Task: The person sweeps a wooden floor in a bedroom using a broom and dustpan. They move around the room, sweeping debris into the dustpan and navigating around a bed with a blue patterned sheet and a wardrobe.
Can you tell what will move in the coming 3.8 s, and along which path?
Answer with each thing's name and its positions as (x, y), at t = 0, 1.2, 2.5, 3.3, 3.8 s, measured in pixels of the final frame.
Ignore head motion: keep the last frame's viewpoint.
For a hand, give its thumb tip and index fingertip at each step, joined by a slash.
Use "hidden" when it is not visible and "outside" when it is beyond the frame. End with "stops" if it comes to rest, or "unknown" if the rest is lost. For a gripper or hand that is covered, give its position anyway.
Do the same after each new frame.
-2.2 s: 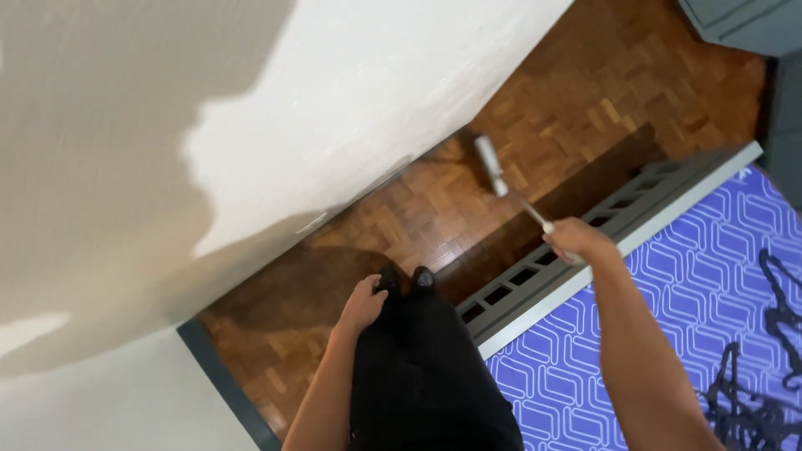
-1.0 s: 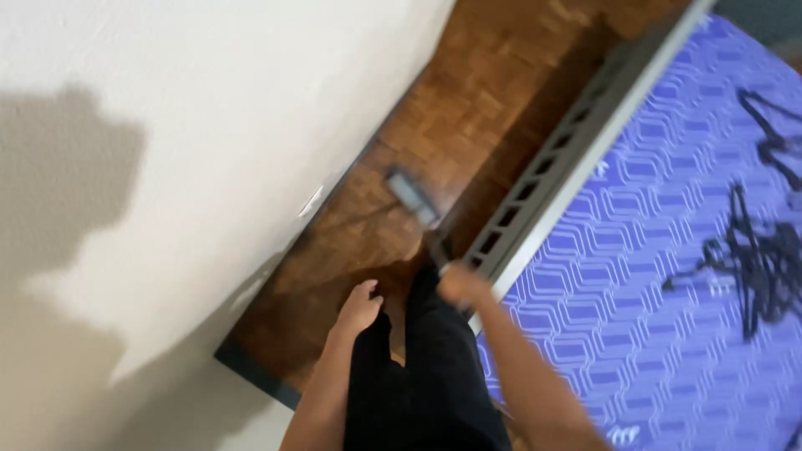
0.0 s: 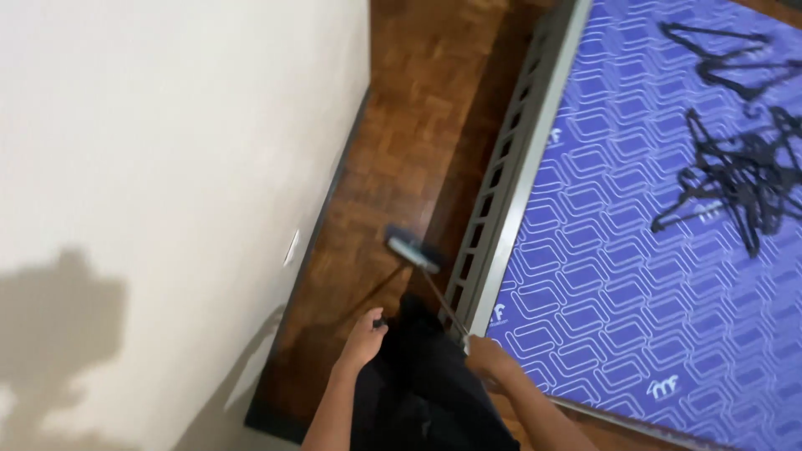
white and teal broom with metal handle: (426, 276) (508, 107) (453, 175) (443, 245) (338, 435)
left hand: (386, 328)/(382, 312) (465, 179)/(465, 177) (449, 129)/(438, 123) (366, 405)/(349, 395) outside
right hand: (469, 353)/(472, 351) (508, 189)/(514, 180) (480, 226)/(484, 221) (482, 279)/(492, 276) (424, 448)/(427, 425)

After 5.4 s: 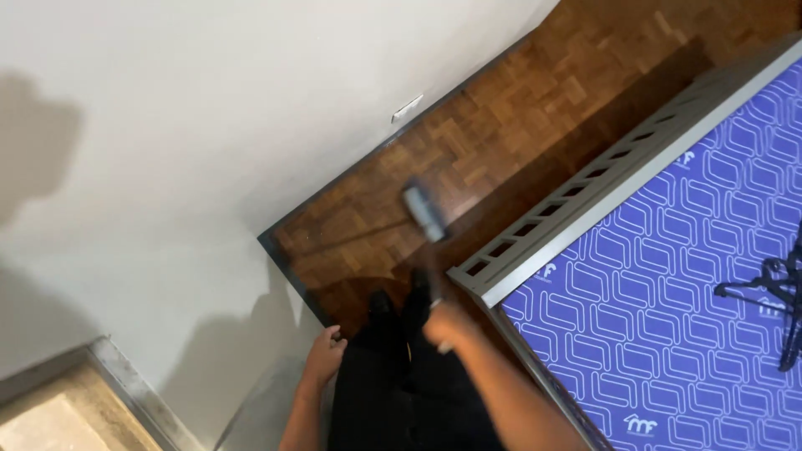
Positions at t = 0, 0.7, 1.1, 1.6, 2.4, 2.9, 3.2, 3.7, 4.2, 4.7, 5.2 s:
white and teal broom with metal handle: (431, 248) (522, 220) (623, 150) (737, 63) (601, 182) (780, 35) (761, 47) (626, 160) (767, 26) (712, 98) (593, 193)
left hand: (343, 341)/(338, 328) (460, 255)/(457, 243) (582, 178)/(577, 178) (659, 98)/(642, 105) (662, 114)/(650, 128) (694, 57)/(676, 60) (711, 20)/(694, 24) (754, 54)/(738, 61) (781, 29)/(774, 45) (759, 45)/(743, 59) (702, 104)/(690, 120)
right hand: (445, 326)/(445, 320) (545, 294)/(539, 301) (589, 207)/(575, 214) (687, 97)/(660, 111) (572, 171)/(543, 172) (730, 60)/(707, 70) (701, 63)/(681, 72) (606, 145)/(591, 139) (715, 51)/(701, 59) (677, 96)/(660, 107) (566, 165)/(548, 164)

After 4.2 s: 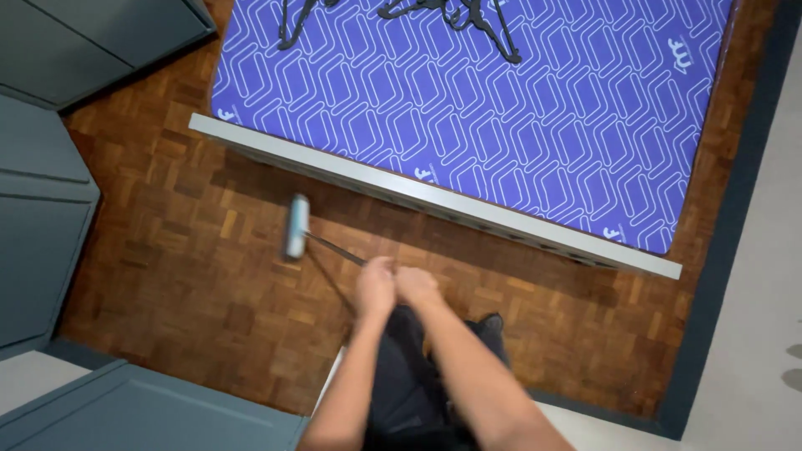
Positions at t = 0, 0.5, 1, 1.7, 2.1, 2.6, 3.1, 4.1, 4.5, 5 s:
white and teal broom with metal handle: (328, 246) (453, 266) (651, 343) (740, 407) outside outside outside (801, 433) outside (595, 406)
left hand: (386, 275)/(392, 262) (414, 282)/(415, 274) (517, 306)/(515, 291) (724, 393)/(712, 380) (732, 381)/(717, 369) (793, 346)/(775, 337) outside/(789, 343) outside outside (739, 434)/(725, 428)
right hand: (395, 283)/(398, 282) (527, 335)/(525, 327) (703, 422)/(701, 430) outside outside outside outside outside outside (580, 388)/(568, 383)

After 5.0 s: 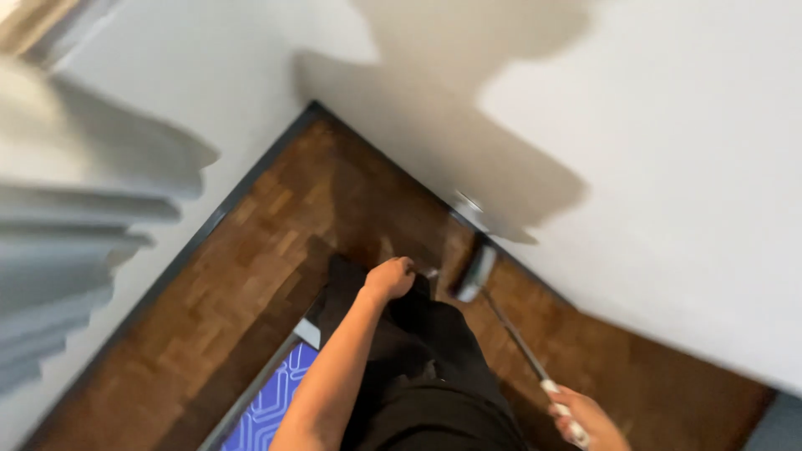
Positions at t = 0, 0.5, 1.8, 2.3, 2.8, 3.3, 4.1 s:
white and teal broom with metal handle: (508, 326) (464, 280) (390, 219) (301, 142) (334, 174) (299, 153) (67, 392)
left hand: (409, 274)/(406, 268) (368, 248)/(371, 239) (300, 207)/(307, 204) (261, 165)/(276, 167) (270, 168)/(279, 171) (270, 188)/(280, 187) (121, 365)/(134, 359)
right hand: (551, 393)/(547, 385) (425, 314)/(428, 309) (343, 256)/(347, 254) (273, 179)/(273, 182) (316, 226)/(314, 228) (331, 208)/(328, 209) (109, 349)/(126, 329)

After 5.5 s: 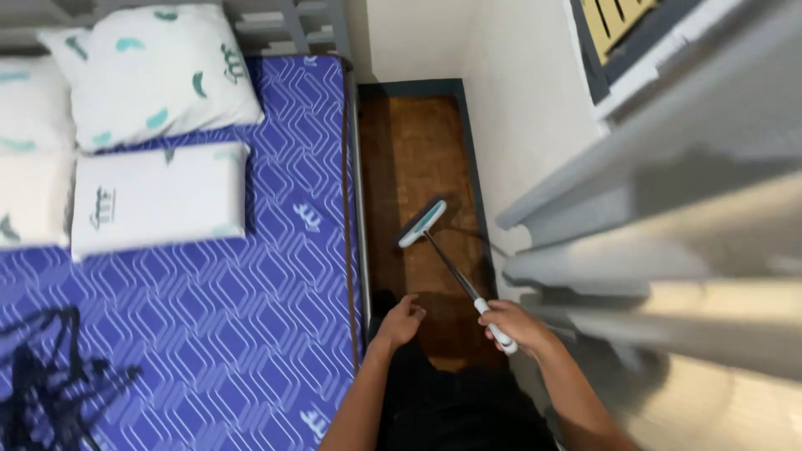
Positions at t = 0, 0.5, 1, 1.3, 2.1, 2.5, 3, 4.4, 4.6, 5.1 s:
white and teal broom with metal handle: (447, 262) (415, 148) (410, 87) (417, 26) (449, 3) (479, 53) (458, 50) (467, 33) (467, 55) (489, 169)
left hand: (423, 313)/(414, 300) (408, 185)/(403, 183) (408, 101)/(403, 105) (405, 62)/(403, 67) (442, 13)/(440, 20) (452, 18)/(451, 30) (420, 21)/(421, 32) (425, 24)/(427, 36) (430, 34)/(432, 46) (443, 79)/(444, 89)
right hand: (482, 322)/(482, 311) (462, 193)/(461, 199) (459, 109)/(467, 115) (459, 44)/(463, 61) (465, 42)/(464, 60) (485, 82)/(487, 99) (426, 78)/(421, 91) (435, 56)/(425, 64) (430, 93)/(423, 99) (439, 168)/(430, 170)

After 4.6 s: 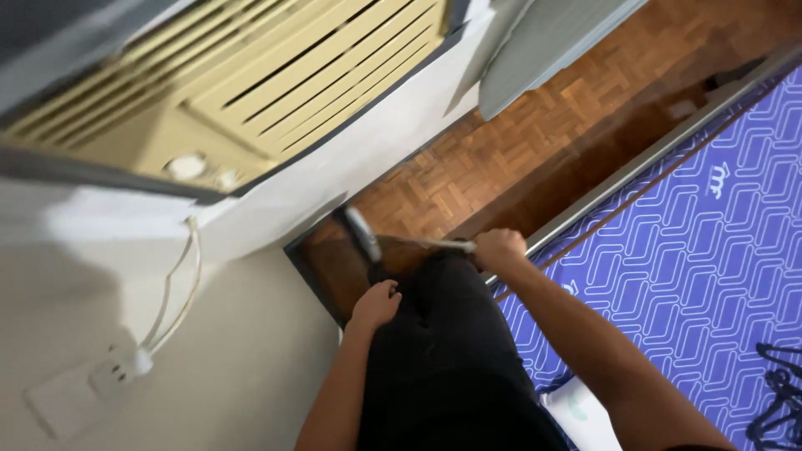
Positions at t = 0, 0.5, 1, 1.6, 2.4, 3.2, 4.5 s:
white and teal broom with metal handle: (395, 239) (549, 140) (517, 194) (455, 235) (502, 231) (598, 187) (592, 153)
left hand: (397, 295)/(394, 286) (453, 247)/(446, 242) (490, 243)/(477, 251) (413, 241)/(406, 242) (475, 249)/(470, 244) (518, 209)/(505, 212) (535, 158)/(531, 160)
right hand: (483, 250)/(491, 255) (594, 189)/(593, 197) (509, 261)/(517, 251) (492, 304)/(485, 304) (548, 231)/(518, 223) (560, 233)/(551, 235) (560, 183)/(554, 183)

